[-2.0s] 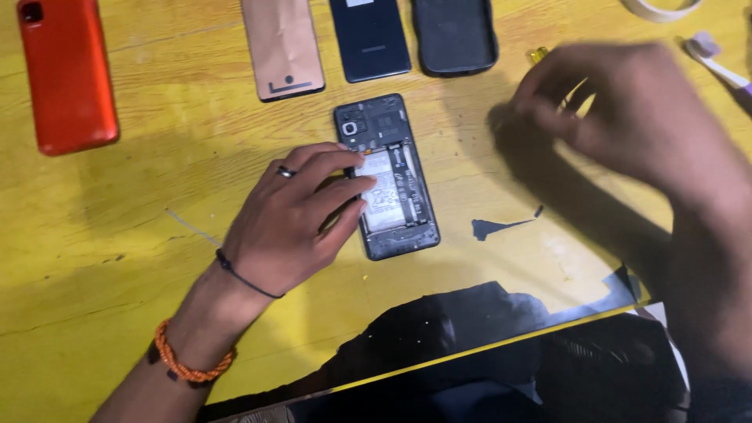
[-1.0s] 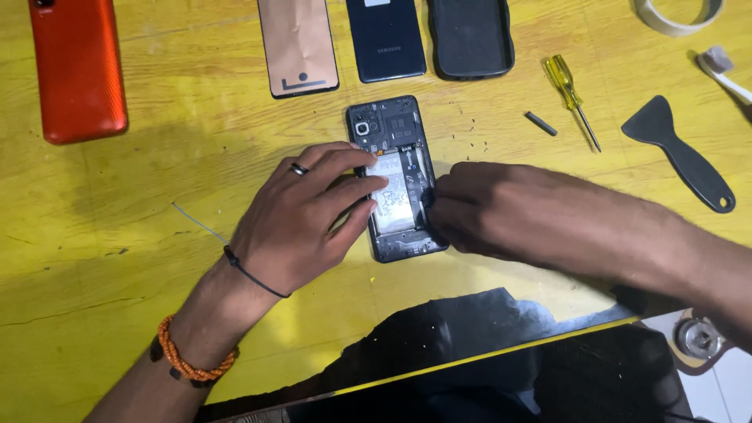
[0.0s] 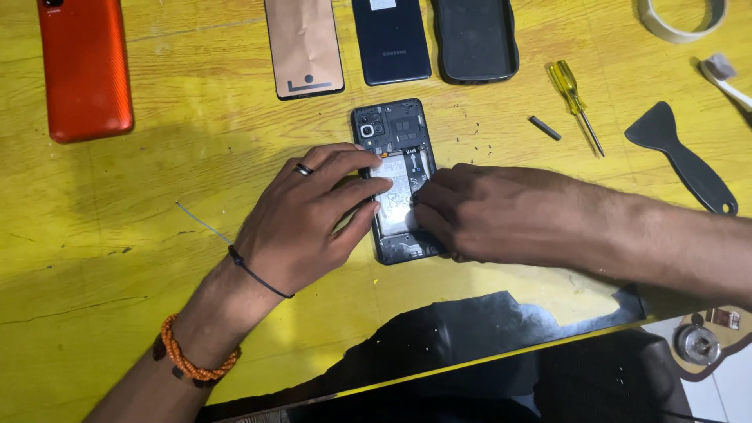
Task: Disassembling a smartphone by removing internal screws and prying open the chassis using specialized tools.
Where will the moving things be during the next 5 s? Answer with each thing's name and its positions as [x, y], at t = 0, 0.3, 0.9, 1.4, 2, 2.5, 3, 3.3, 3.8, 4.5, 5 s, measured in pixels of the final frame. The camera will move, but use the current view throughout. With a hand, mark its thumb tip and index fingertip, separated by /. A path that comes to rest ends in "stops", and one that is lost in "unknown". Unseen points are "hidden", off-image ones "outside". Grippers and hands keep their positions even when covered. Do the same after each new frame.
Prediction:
left hand: [375, 201]/[385, 186] [376, 202]/[386, 186] [375, 202]/[387, 186] [372, 198]/[386, 185] [363, 194]/[379, 183] [353, 195]/[378, 184] [348, 193]/[375, 180] [359, 202]/[377, 182] [357, 201]/[377, 186] [367, 212]/[377, 192] [382, 234]/[382, 230]
right hand: [449, 205]/[436, 202] [435, 213]/[436, 218] [517, 153]/[515, 144] [496, 147]/[481, 128] [398, 261]/[387, 249] [389, 223]/[376, 237] [386, 233]/[368, 230] [391, 231]/[381, 233] [383, 234]/[372, 237] [525, 103]/[519, 77] [556, 89]/[587, 55]

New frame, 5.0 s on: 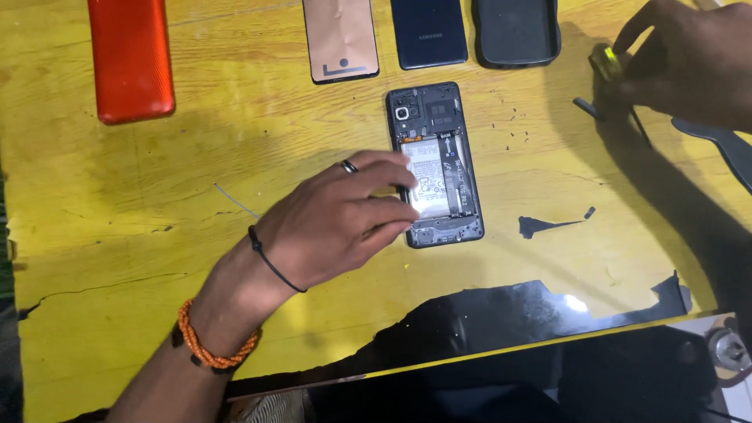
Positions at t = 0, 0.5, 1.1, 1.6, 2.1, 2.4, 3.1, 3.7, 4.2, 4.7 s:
yellow-handled screwdriver: [620, 88] [635, 48] [490, 138] [433, 190] [429, 194] [414, 222] [399, 221] [410, 208] [626, 63] [624, 73]
left hand: [410, 223]/[410, 219] [419, 217]/[401, 220] [396, 211]/[399, 212] [403, 228]/[407, 215] [402, 227]/[407, 217] [388, 218]/[403, 211] [383, 213]/[415, 186] [386, 206]/[404, 200] [388, 178]/[402, 142] [422, 241]/[392, 110]
right hand: [594, 77]/[631, 40] [623, 37]/[624, 38] [483, 168]/[493, 101] [441, 214]/[451, 150] [437, 219]/[443, 160] [423, 246]/[402, 207] [423, 222]/[383, 207] [420, 206]/[391, 169] [605, 38]/[623, 34] unknown

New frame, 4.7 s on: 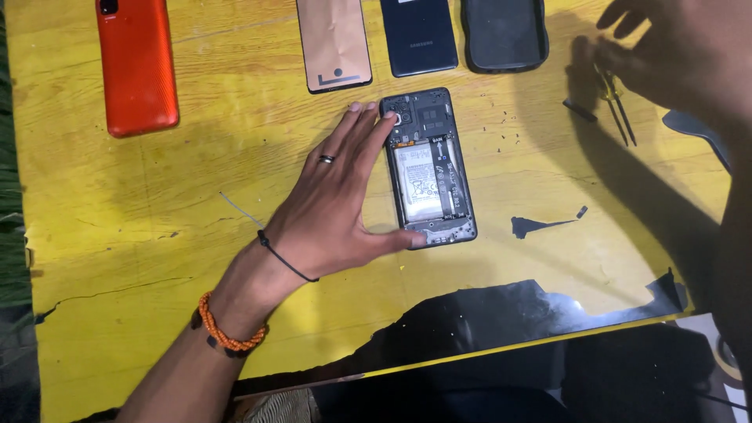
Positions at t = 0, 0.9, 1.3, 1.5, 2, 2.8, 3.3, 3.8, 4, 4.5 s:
opened black smartphone: [429, 167] [447, 167] [429, 161] [422, 198] [367, 182] [296, 208] [358, 170] [373, 218] [377, 209] [420, 187]
yellow-handled screwdriver: [614, 74] [605, 94] stops
black plastic pry scraper: [709, 134] [709, 134] [709, 134] [709, 134] [635, 172] [493, 244] [530, 160] [515, 173] [519, 197] [510, 206]
left hand: [421, 242]/[388, 117] [424, 259]/[401, 120] [437, 200]/[373, 96] [457, 210]/[411, 124] [358, 162]/[382, 118] [369, 153]/[392, 167] [388, 208]/[224, 88] [428, 255]/[422, 146] [440, 256]/[426, 137] [438, 250]/[430, 143]

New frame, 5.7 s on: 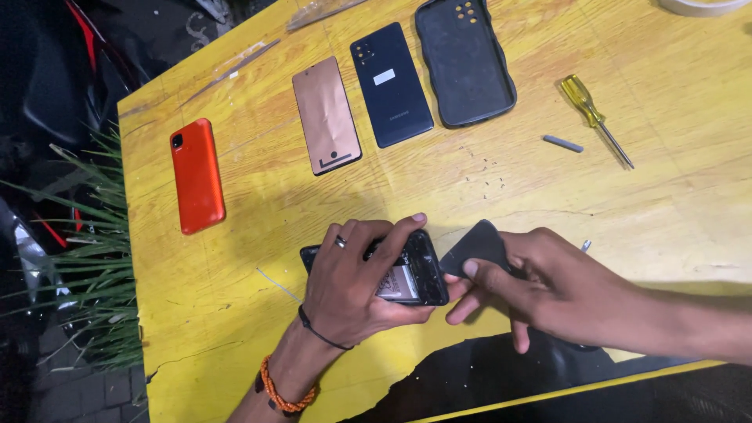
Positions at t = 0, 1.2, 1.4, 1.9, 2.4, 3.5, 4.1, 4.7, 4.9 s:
left hand: [438, 304]/[418, 221] [453, 316]/[421, 230] [453, 323]/[426, 237] [448, 330]/[422, 236] [446, 318]/[419, 231] [442, 315]/[417, 229] [438, 316]/[409, 228] [441, 329]/[423, 243] [438, 337]/[423, 244]
right hand: [464, 267]/[455, 302] [463, 258]/[449, 291] [462, 256]/[456, 310] [462, 266]/[445, 298] [463, 278]/[450, 310] [465, 274]/[461, 301] [464, 277]/[458, 304] [466, 267]/[441, 284] [468, 262]/[438, 283]

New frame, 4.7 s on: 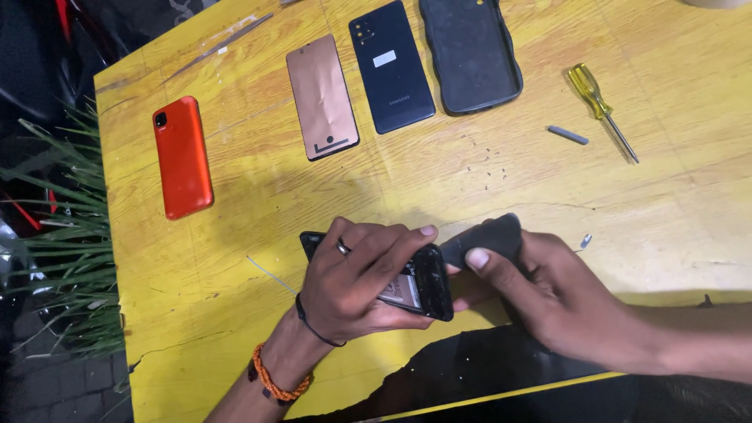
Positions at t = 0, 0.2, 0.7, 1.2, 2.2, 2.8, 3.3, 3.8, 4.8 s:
opened black smartphone: [382, 275] [383, 276] [380, 276] [364, 246] [362, 220] stops
black plastic pry scraper: [498, 251] [499, 250] [500, 253] [499, 256] [515, 280] [504, 271] [501, 267] [500, 263] [512, 257]
left hand: [442, 324]/[426, 235] [439, 331]/[426, 236] [435, 327]/[430, 239] [418, 264]/[438, 223] [377, 252]/[378, 221] [379, 241]/[380, 210] [382, 237]/[397, 222] [378, 235]/[385, 211] [383, 240]/[380, 208]
right hand: [470, 261]/[443, 278] [472, 256]/[439, 276] [474, 260]/[446, 277] [442, 269]/[452, 262] [462, 283]/[464, 270] [452, 278]/[440, 276] [457, 265]/[445, 271] [457, 257]/[444, 269] [463, 256]/[457, 256]

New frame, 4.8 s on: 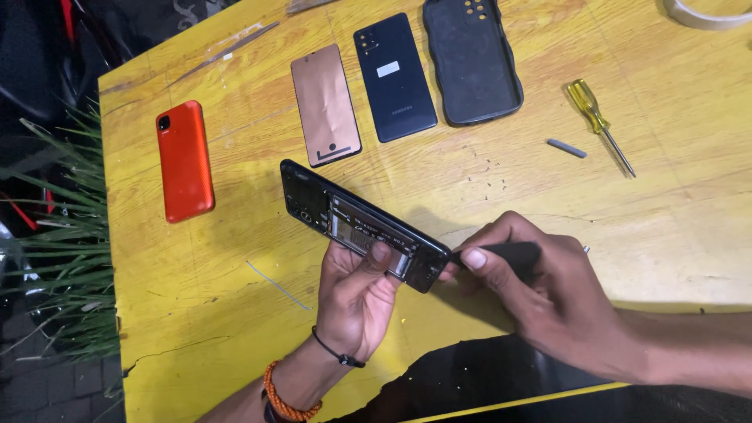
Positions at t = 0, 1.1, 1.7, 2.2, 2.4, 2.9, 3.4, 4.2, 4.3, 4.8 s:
opened black smartphone: [365, 226] [366, 225] [363, 225] [368, 227] [369, 227] [383, 240] [371, 228] stops
left hand: [387, 246]/[384, 214] [385, 247]/[376, 214] [382, 245]/[375, 217] [386, 247]/[378, 215] [387, 247]/[379, 213] [402, 268]/[387, 231] [390, 253]/[376, 215] [390, 253]/[376, 215] [390, 251]/[377, 214] [395, 260]/[381, 231]
right hand: [468, 263]/[461, 263] [467, 265]/[459, 273] [466, 266]/[458, 274] [465, 265]/[460, 272] [468, 264]/[464, 271] [473, 269]/[471, 276] [474, 276]/[467, 285] [470, 276]/[461, 281] [469, 273]/[461, 277] [476, 279]/[466, 286]

